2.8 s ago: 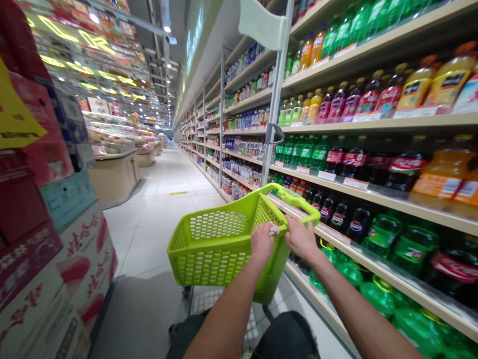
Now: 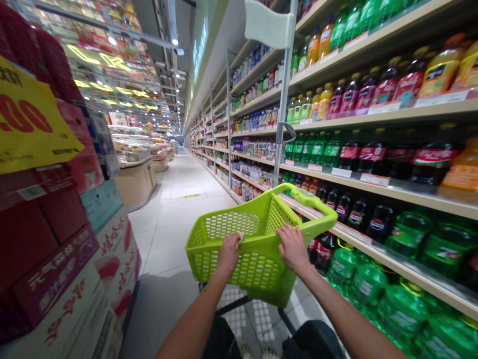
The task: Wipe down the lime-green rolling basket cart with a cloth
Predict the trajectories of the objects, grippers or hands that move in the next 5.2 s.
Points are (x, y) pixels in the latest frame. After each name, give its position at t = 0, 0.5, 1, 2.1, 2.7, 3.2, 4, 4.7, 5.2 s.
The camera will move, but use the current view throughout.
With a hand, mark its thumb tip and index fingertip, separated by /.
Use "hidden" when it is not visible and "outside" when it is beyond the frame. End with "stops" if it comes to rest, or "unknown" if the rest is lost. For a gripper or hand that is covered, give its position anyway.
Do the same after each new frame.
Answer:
lime-green rolling basket cart: (252, 245) (253, 244) (254, 245) (250, 245) (246, 241) stops
small whitish cloth: (239, 237) (248, 237) (245, 237) (264, 235) (290, 217) (280, 225) (276, 263) (286, 252) (281, 256)
left hand: (231, 246)/(238, 238) (235, 249)/(244, 237) (232, 251)/(241, 236) (265, 244)/(264, 226) (248, 248)/(245, 236) (254, 248)/(249, 230) (279, 278)/(286, 275) (219, 261)/(221, 238) unknown
right hand: (283, 242)/(276, 230) (283, 243)/(276, 231) (283, 244)/(276, 231) (282, 248)/(272, 229) (295, 227)/(287, 223) (290, 241)/(278, 231) (273, 272)/(268, 255) (296, 256)/(284, 250) (289, 259)/(278, 254)

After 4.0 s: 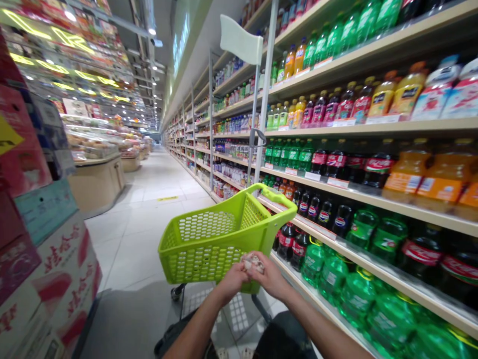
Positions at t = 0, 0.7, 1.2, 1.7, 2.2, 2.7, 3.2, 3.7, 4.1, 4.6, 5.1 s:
small whitish cloth: (252, 264) (263, 254) (258, 258) (245, 255) (202, 265) (192, 269) (209, 251) (219, 247) (232, 245) (251, 238) (267, 236)
left hand: (255, 279)/(262, 275) (195, 268)/(198, 243) unknown
right hand: (249, 273)/(245, 258) (272, 256)/(261, 251) (266, 259)/(255, 256) (247, 264)/(236, 260) (200, 277)/(193, 273) (190, 282)/(184, 279) (208, 268)/(202, 264) (220, 264)/(214, 259) (234, 259)/(227, 254) (253, 254)/(245, 249) (267, 250)/(259, 246)

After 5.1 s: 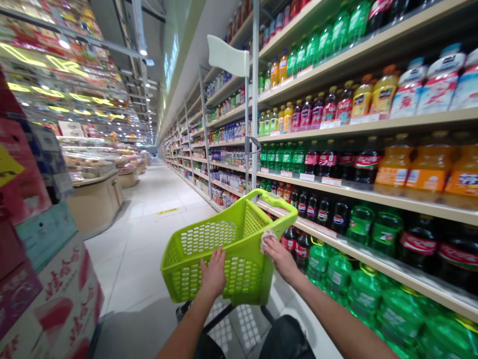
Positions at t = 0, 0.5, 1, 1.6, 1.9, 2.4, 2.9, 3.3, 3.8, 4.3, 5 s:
lime-green rolling basket cart: (225, 251) (225, 252) (223, 252) (225, 251) (225, 251) (225, 249) (223, 245) (222, 237) (225, 230) (233, 229) (239, 226)
small whitish cloth: (267, 240) (281, 239) (262, 231) (251, 234) (282, 218) (266, 217) (260, 216) (235, 228) (232, 233) (243, 244) (237, 250)
left hand: (215, 276)/(224, 252) (214, 276)/(224, 252) (214, 278)/(224, 253) (216, 278)/(225, 253) (215, 275)/(223, 251) (204, 276)/(213, 252) (211, 270)/(215, 247) (192, 274)/(197, 251) (201, 277)/(204, 254) (216, 265)/(221, 251) (220, 267)/(227, 251)
right hand: (268, 255)/(259, 252) (285, 249)/(276, 244) (265, 238)/(258, 237) (253, 244)/(245, 240) (277, 220)/(272, 215) (267, 228)/(260, 221) (262, 226)/(253, 219) (237, 233)/(229, 229) (233, 241)/(224, 236) (249, 255)/(240, 247) (243, 260)/(234, 250)

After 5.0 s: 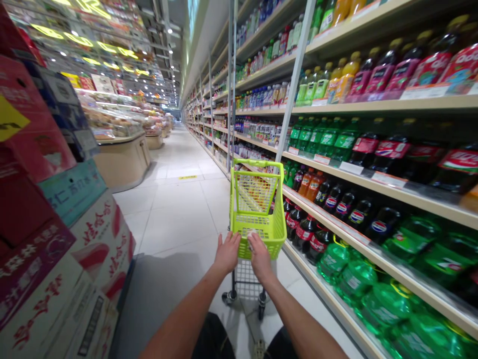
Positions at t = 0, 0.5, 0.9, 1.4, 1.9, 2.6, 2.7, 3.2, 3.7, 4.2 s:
small whitish cloth: (252, 236) (244, 239) (244, 249) (262, 260) (274, 255) (284, 234) (269, 237) (268, 232) hidden hidden
left hand: (232, 251)/(240, 236) (236, 255)/(242, 236) (233, 256)/(238, 236) (242, 253)/(250, 237) (247, 254)/(254, 240) (245, 261)/(253, 241) (244, 261)/(253, 241) (237, 258)/(245, 241) (261, 241)/(265, 234) (244, 246)/(253, 237)
right hand: (257, 248)/(248, 236) (254, 251)/(245, 241) (251, 263)/(240, 256) (268, 265)/(258, 257) (281, 263)/(272, 255) (286, 246)/(281, 232) (271, 247)/(263, 234) (270, 243)/(262, 234) (266, 234)/(266, 225) (267, 242)/(268, 231)

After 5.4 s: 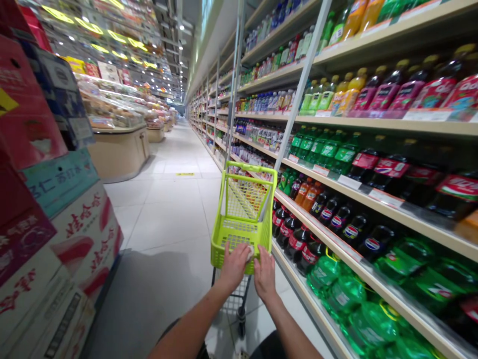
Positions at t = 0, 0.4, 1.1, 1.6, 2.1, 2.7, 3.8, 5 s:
small whitish cloth: (249, 251) (228, 245) (246, 250) (248, 247) (248, 245) (241, 243) (230, 240) (237, 230)
left hand: (243, 256)/(249, 248) (226, 252)/(232, 244) (244, 255)/(248, 248) (243, 255)/(249, 247) (244, 253)/(249, 246) (237, 250)/(241, 243) (229, 244)/(232, 245) (241, 235)/(244, 231)
right hand: (257, 258)/(257, 246) (252, 260)/(251, 249) (251, 261)/(250, 250) (250, 262)/(249, 250) (256, 264)/(254, 250) (257, 266)/(254, 251) (256, 269)/(257, 248) (275, 269)/(271, 259)

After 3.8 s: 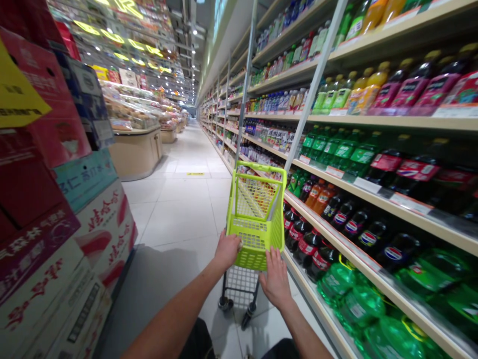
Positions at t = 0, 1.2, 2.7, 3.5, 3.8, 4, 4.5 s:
lime-green rolling basket cart: (256, 217) (247, 226) (243, 230) (244, 228) stops
small whitish cloth: (239, 242) (247, 232) (233, 225) (245, 230) (237, 226) (242, 226) (254, 242)
left hand: (238, 246)/(240, 247) (250, 238)/(253, 234) (231, 227)/(235, 222) (243, 233)/(247, 229) (240, 228)/(242, 223) (243, 229)/(245, 224) (237, 240)/(242, 223)
right hand: (265, 273)/(267, 252) (285, 274)/(281, 264) (283, 268)/(280, 253) (283, 268)/(281, 252) (286, 270)/(282, 253) (285, 270)/(283, 254) (259, 247)/(255, 233)

